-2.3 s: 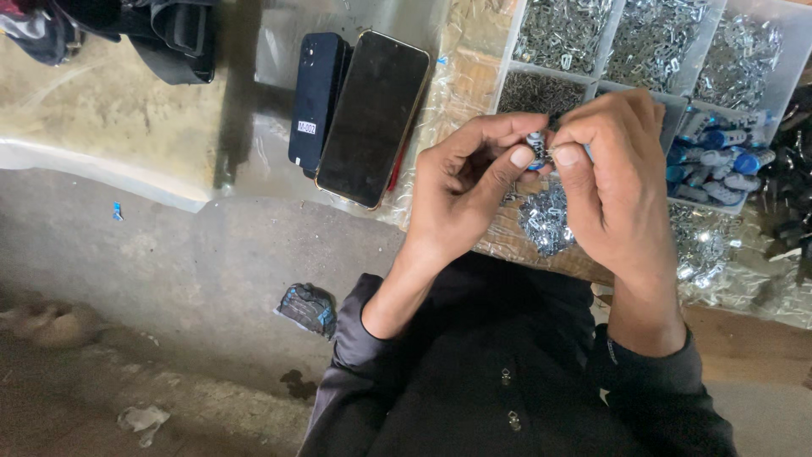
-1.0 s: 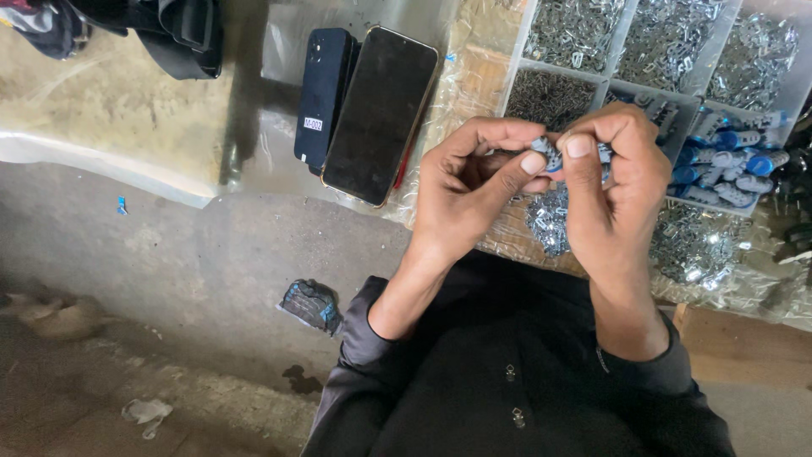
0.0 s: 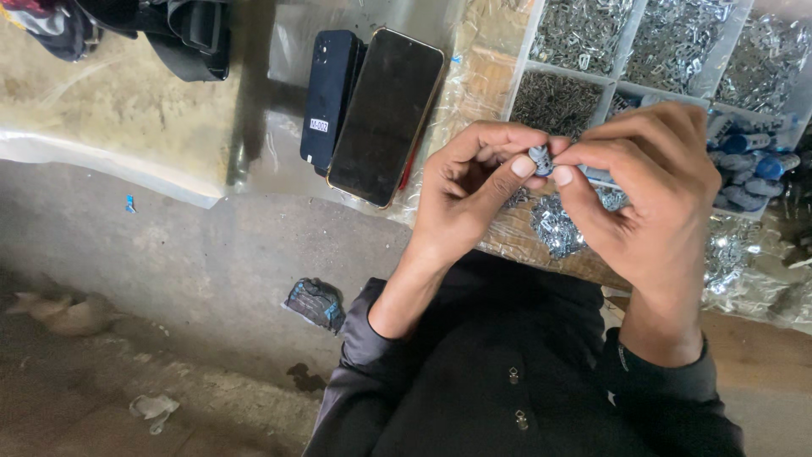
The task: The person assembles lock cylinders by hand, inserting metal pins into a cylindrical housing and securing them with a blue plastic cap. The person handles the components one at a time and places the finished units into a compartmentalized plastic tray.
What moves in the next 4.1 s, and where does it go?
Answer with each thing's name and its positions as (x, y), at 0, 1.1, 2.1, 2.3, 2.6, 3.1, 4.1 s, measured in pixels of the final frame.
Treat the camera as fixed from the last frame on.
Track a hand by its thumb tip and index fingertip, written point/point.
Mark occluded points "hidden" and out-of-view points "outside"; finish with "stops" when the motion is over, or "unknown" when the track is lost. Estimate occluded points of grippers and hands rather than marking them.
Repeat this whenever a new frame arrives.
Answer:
grey lock cylinder with blue cap: (540, 160) (533, 142) (563, 167) (560, 169) (558, 166) (558, 159) (537, 139)
left hand: (525, 164)/(535, 144) (519, 147)/(524, 121) (553, 172)/(564, 148) (550, 170)/(560, 144) (545, 169)/(555, 143) (544, 161)/(552, 135) (526, 147)/(530, 116)
right hand: (557, 165)/(569, 156) (587, 122)/(598, 134) (566, 166)/(591, 165) (568, 166)/(590, 166) (567, 162)/(589, 163) (585, 131)/(596, 147) (562, 129)/(570, 133)

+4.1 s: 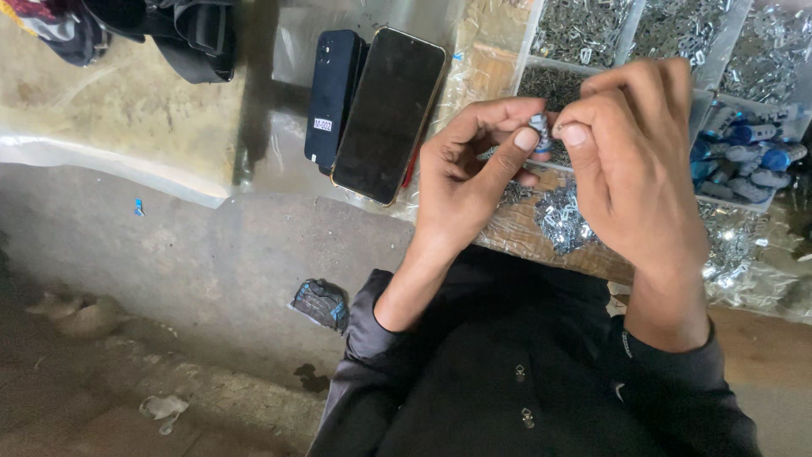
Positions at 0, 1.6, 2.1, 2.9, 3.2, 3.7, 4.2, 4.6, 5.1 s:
grey lock cylinder with blue cap: (539, 133) (517, 200) (544, 292) (576, 308) (593, 315) (583, 312) (580, 308) (557, 297) (554, 300)
left hand: (528, 141)/(532, 110) (497, 199)/(500, 184) (536, 292)/(532, 267) (566, 308)/(571, 286) (582, 321)/(591, 297) (573, 316)/(583, 292) (573, 314)/(584, 289) (556, 303)/(561, 283) (549, 301)/(556, 280)
right hand: (564, 123)/(572, 127) outside (772, 293)/(787, 286) (623, 290)/(630, 290) (618, 318)/(633, 317) (594, 312)/(610, 310) (586, 308)/(623, 327) (581, 291)/(607, 273) (582, 289)/(589, 292)

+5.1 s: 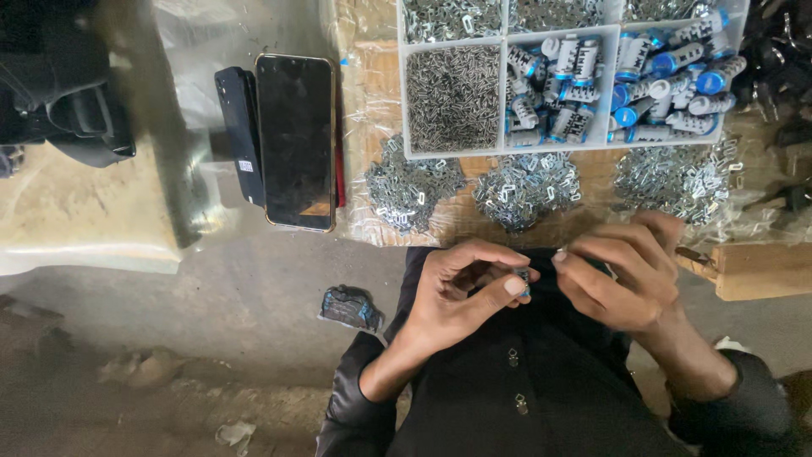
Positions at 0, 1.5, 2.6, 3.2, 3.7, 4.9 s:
grey lock cylinder with blue cap: (521, 283) (434, 261) (472, 274) (451, 270) (465, 272) (439, 264)
left hand: (516, 286)/(520, 261) (429, 262)/(425, 245) (464, 277)/(469, 253) (447, 273)/(446, 250) (459, 276)/(462, 253) (433, 266)/(433, 242)
right hand: (555, 260)/(560, 264) (463, 249)/(476, 188) (474, 277)/(498, 284) (493, 256)/(485, 240) (466, 283)/(478, 281) (483, 258)/(479, 251)

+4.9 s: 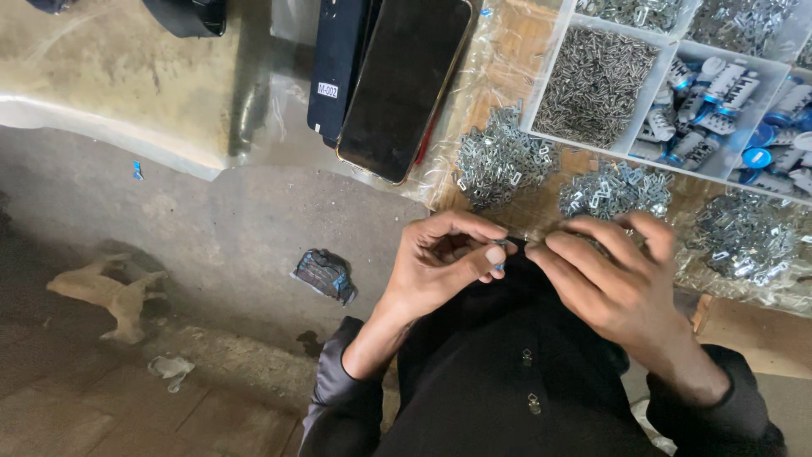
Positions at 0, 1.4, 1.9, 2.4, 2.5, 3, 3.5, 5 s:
grey lock cylinder with blue cap: (500, 255) (497, 248) (528, 269) (546, 270) (553, 273) (568, 306) (585, 297) (606, 297)
black-headed keys on a ring: hidden hidden hidden hidden hidden outside hidden (634, 304)
left hand: (494, 255)/(498, 232) (494, 247)/(494, 226) (522, 268)/(529, 248) (537, 271)/(546, 250) (545, 279)/(554, 257) (563, 314)/(581, 288) (587, 312)/(580, 291) (602, 315)/(616, 294)
right hand: (537, 261)/(538, 253) (515, 254)/(538, 232) (542, 265)/(566, 260) (544, 263)/(564, 258) (555, 273)/(574, 266) outside outside (597, 305)/(614, 278)

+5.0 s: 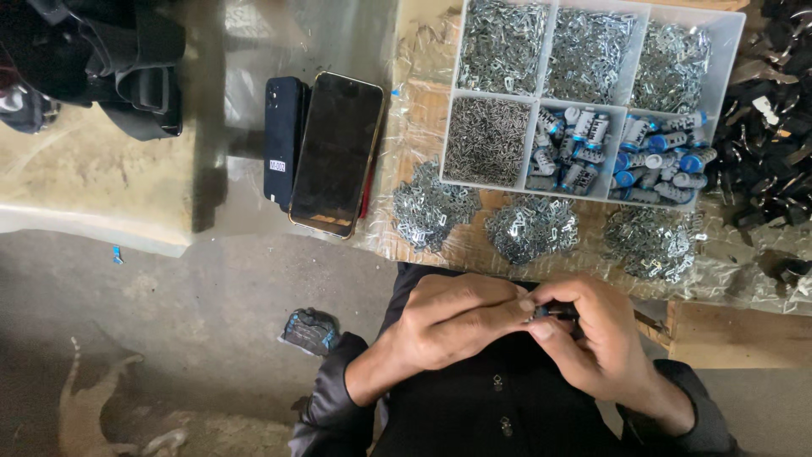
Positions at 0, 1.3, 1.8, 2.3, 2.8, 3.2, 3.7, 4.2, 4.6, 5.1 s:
grey lock cylinder with blue cap: (533, 312) (527, 324) (650, 236) hidden hidden hidden hidden hidden hidden hidden
black-headed keys on a ring: (565, 315) hidden (686, 318) hidden hidden hidden hidden hidden hidden hidden
grey lock cylinder with blue cap: hidden hidden hidden hidden hidden (591, 163) (436, 144) (478, 153) (484, 165) (488, 171)
left hand: (524, 328)/(526, 307) (527, 341)/(529, 320) (522, 334)/(512, 285) (531, 251)/(532, 226) (572, 150)/(600, 103) (573, 172)/(583, 149) (436, 156)/(425, 124) (470, 161)/(471, 134) (474, 172)/(478, 146) (478, 175)/(485, 145)
right hand: (535, 321)/(544, 294) (533, 326)/(535, 312) (736, 327)/(670, 325) (769, 279)/(778, 278) (732, 264)/(755, 242) (624, 175)/(633, 160) (494, 133)/(520, 138) (498, 149)/(509, 150) (497, 160)/(509, 156) (499, 166)/(512, 168)

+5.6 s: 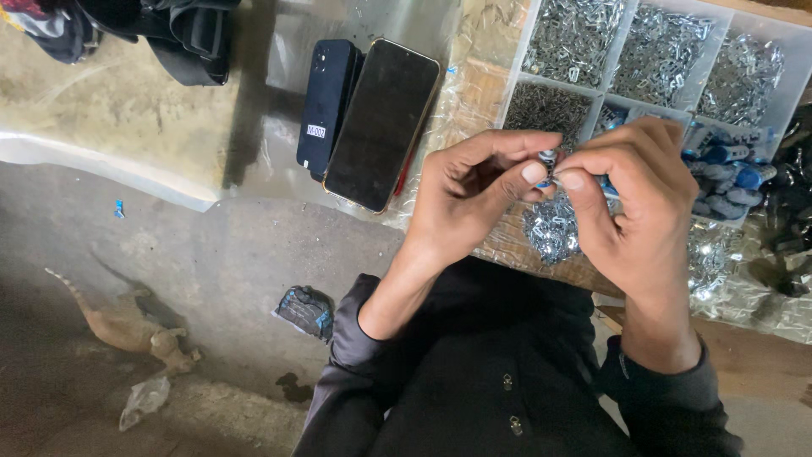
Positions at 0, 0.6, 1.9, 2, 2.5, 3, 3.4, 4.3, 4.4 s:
grey lock cylinder with blue cap: (547, 169) (540, 166) (511, 138) (508, 136) (545, 152) (565, 154) (539, 159) (536, 173) (538, 177)
left hand: (537, 171)/(548, 140) (529, 171)/(538, 146) (501, 145)/(504, 125) (501, 143)/(503, 118) (527, 157)/(526, 127) (546, 161)/(545, 129) (529, 159)/(535, 131) (527, 180)/(537, 152) (527, 182)/(535, 156)
right hand: (553, 164)/(570, 168) (560, 168)/(570, 167) (543, 130)/(575, 136) (538, 134)/(572, 138) (567, 154)/(596, 142) (589, 146)/(605, 137) (557, 158)/(569, 153) (554, 166)/(561, 173) (552, 169)/(561, 177)

